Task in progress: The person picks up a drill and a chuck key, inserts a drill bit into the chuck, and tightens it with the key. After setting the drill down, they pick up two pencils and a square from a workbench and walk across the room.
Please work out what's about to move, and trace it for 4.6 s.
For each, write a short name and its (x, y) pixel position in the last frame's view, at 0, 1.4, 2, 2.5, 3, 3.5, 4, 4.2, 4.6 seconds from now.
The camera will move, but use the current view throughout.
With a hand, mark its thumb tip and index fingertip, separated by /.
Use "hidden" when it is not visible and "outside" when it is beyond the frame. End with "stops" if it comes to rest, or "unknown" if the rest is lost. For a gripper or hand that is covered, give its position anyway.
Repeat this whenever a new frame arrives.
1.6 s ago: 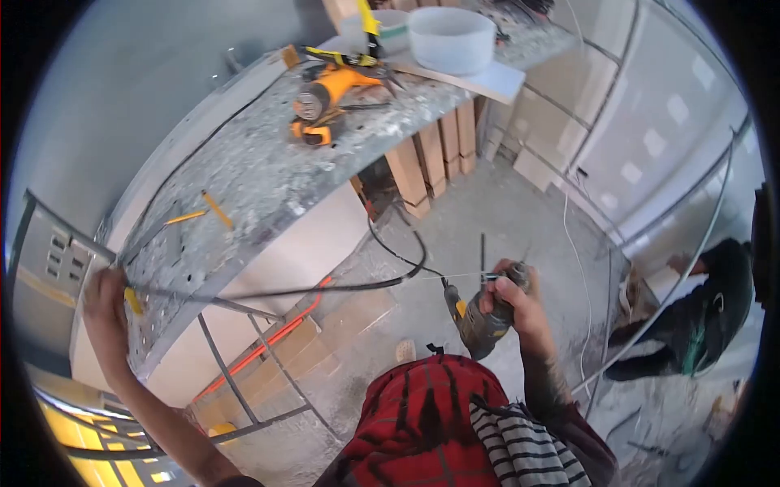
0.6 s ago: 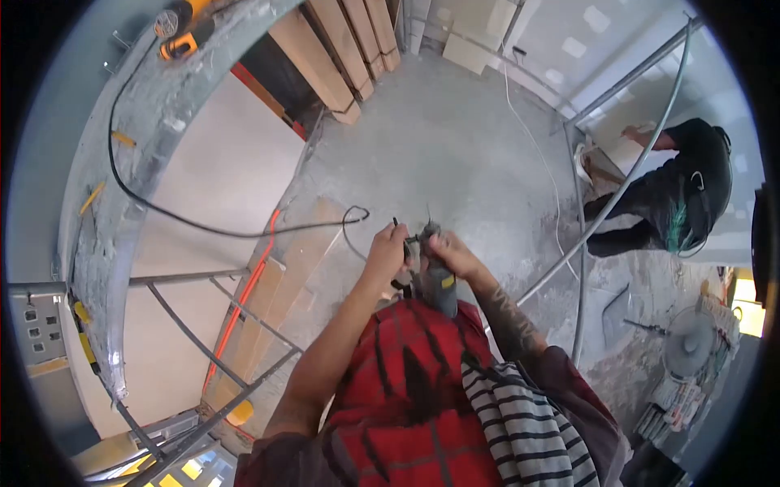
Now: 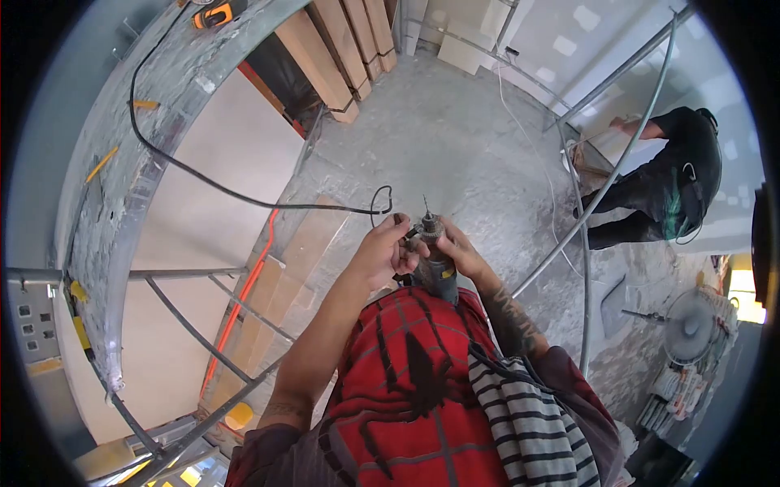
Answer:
gray corded drill: (438, 264) (429, 276) (436, 277) (419, 269) (451, 261) (465, 254) stops
black chuck key: (408, 235) (396, 261) (401, 261) (401, 261) (435, 236) (468, 211) (475, 210) (477, 210) (482, 210)
left hand: (407, 223)/(409, 221) (393, 249)/(399, 260) (408, 239)/(412, 253) (416, 222)/(415, 240) (446, 191)/(446, 217) (473, 177)/(467, 201) (480, 174)/(476, 198) (482, 173)/(480, 196) (481, 183)/(475, 201)
right hand: (436, 237)/(423, 230) (425, 266)/(420, 256) (425, 274)/(417, 256) (404, 277)/(412, 253) (444, 232)/(448, 238) (481, 209)/(464, 225) (488, 201)/(474, 217) (492, 199)/(475, 215) (491, 219)/(473, 225)

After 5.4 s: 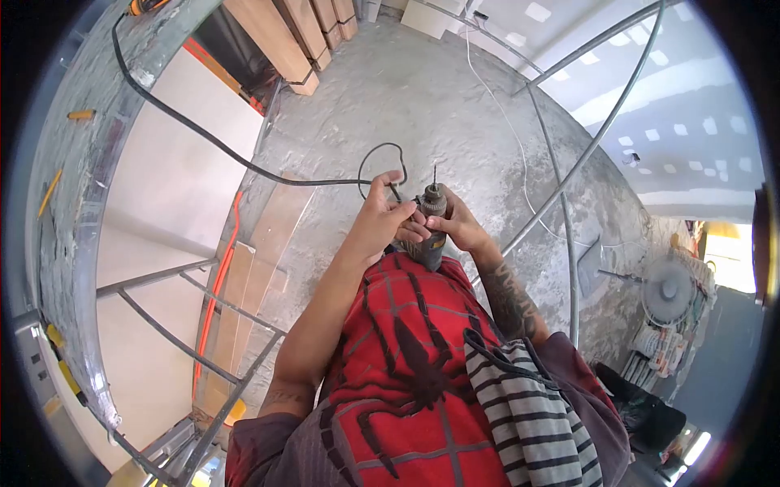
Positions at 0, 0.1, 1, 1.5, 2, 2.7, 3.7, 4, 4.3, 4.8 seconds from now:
gray corded drill: (428, 240) (425, 237) (407, 249) (403, 248) (399, 241) (428, 239) (431, 179) (447, 168) (459, 153) (484, 126)
black chuck key: (403, 201) (395, 205) (373, 232) (367, 239) (381, 205) (418, 181) (411, 134) (387, 145) hidden hidden
left hand: (412, 203)/(404, 182) (404, 208)/(397, 188) (377, 232)/(371, 222) (372, 202)/(371, 228) (397, 193)/(384, 217) (429, 173)/(422, 200) (408, 124)/(405, 149) (388, 135)/(384, 157) (344, 164)/(345, 184) unknown
right hand: (434, 214)/(419, 197) (437, 212)/(415, 198) (400, 244)/(394, 226) (393, 266)/(389, 245) (382, 250)/(387, 238) (420, 215)/(422, 225) (423, 135)/(425, 159) (433, 125)/(438, 148) (462, 90)/(457, 114) (540, 61)/(528, 79)

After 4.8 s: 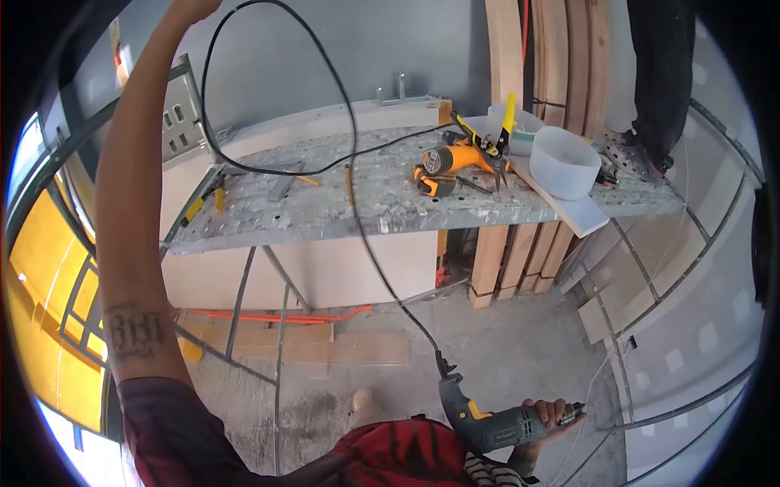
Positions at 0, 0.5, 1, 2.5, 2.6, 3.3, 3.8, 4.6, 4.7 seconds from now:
gray corded drill: (500, 427) (417, 399) (370, 367) (363, 149) (359, 148) (346, 146) stops
thick yellow pencil: (349, 184) (349, 184) (349, 184) (358, 185) (362, 184) (370, 185) (333, 200) (353, 180) (353, 180)
gray metal try square: (283, 184) (283, 184) (283, 184) (283, 184) (283, 184) (274, 184) (270, 160) (273, 161) (252, 160)
left hand: outside outside (291, 99)/(289, 104) (338, 162)/(371, 135) (338, 158)/(368, 131) (301, 182)/(304, 178) (295, 205)/(302, 193) (325, 171)/(327, 163) (299, 167)/(301, 159)
right hand: (585, 413)/(557, 420) (519, 428)/(481, 418) (482, 402)/(442, 393) (355, 195)/(357, 180) (359, 196)/(362, 182) (380, 175)/(373, 169) (334, 191)/(328, 186) (388, 272)/(394, 257) (401, 313)/(405, 304)

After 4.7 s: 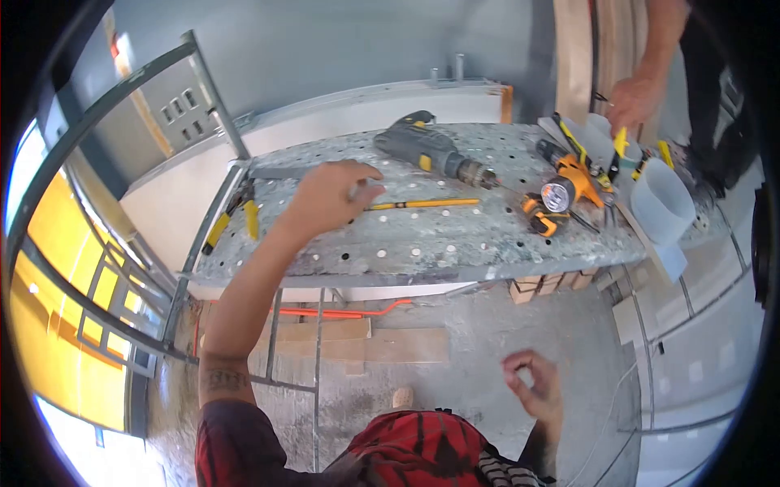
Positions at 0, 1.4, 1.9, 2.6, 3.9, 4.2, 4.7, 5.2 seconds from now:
gray metal try square: (299, 174) (348, 185) (348, 185) hidden hidden hidden hidden hidden
left hand: (377, 190)/(377, 176) (263, 293)/(258, 248) (248, 469)/(238, 469) outside outside outside outside outside
right hand: (506, 377)/(510, 367) (446, 422)/(447, 414) (377, 427)/(381, 422) (309, 464)/(314, 459) (195, 405)/(196, 403) (188, 443)/(190, 443) (204, 468)/(203, 464) outside

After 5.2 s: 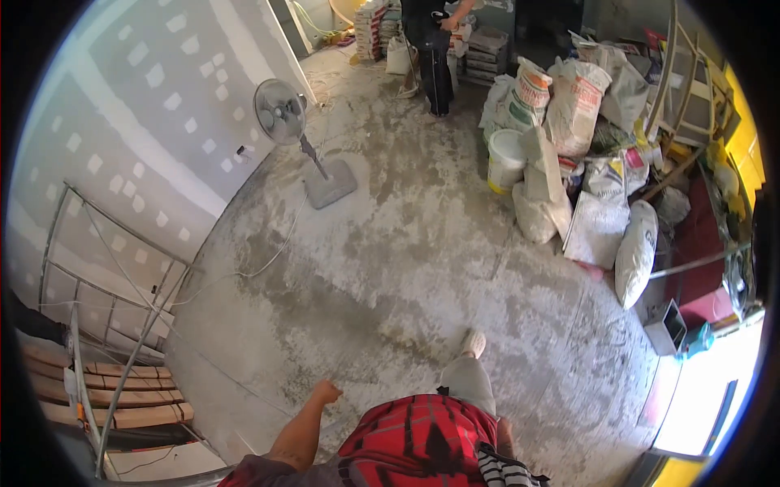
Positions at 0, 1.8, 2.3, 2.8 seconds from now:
left hand: (344, 394)/(337, 394) (393, 146)/(391, 153) unknown
right hand: (490, 422)/(490, 420) (492, 137)/(491, 141) unknown

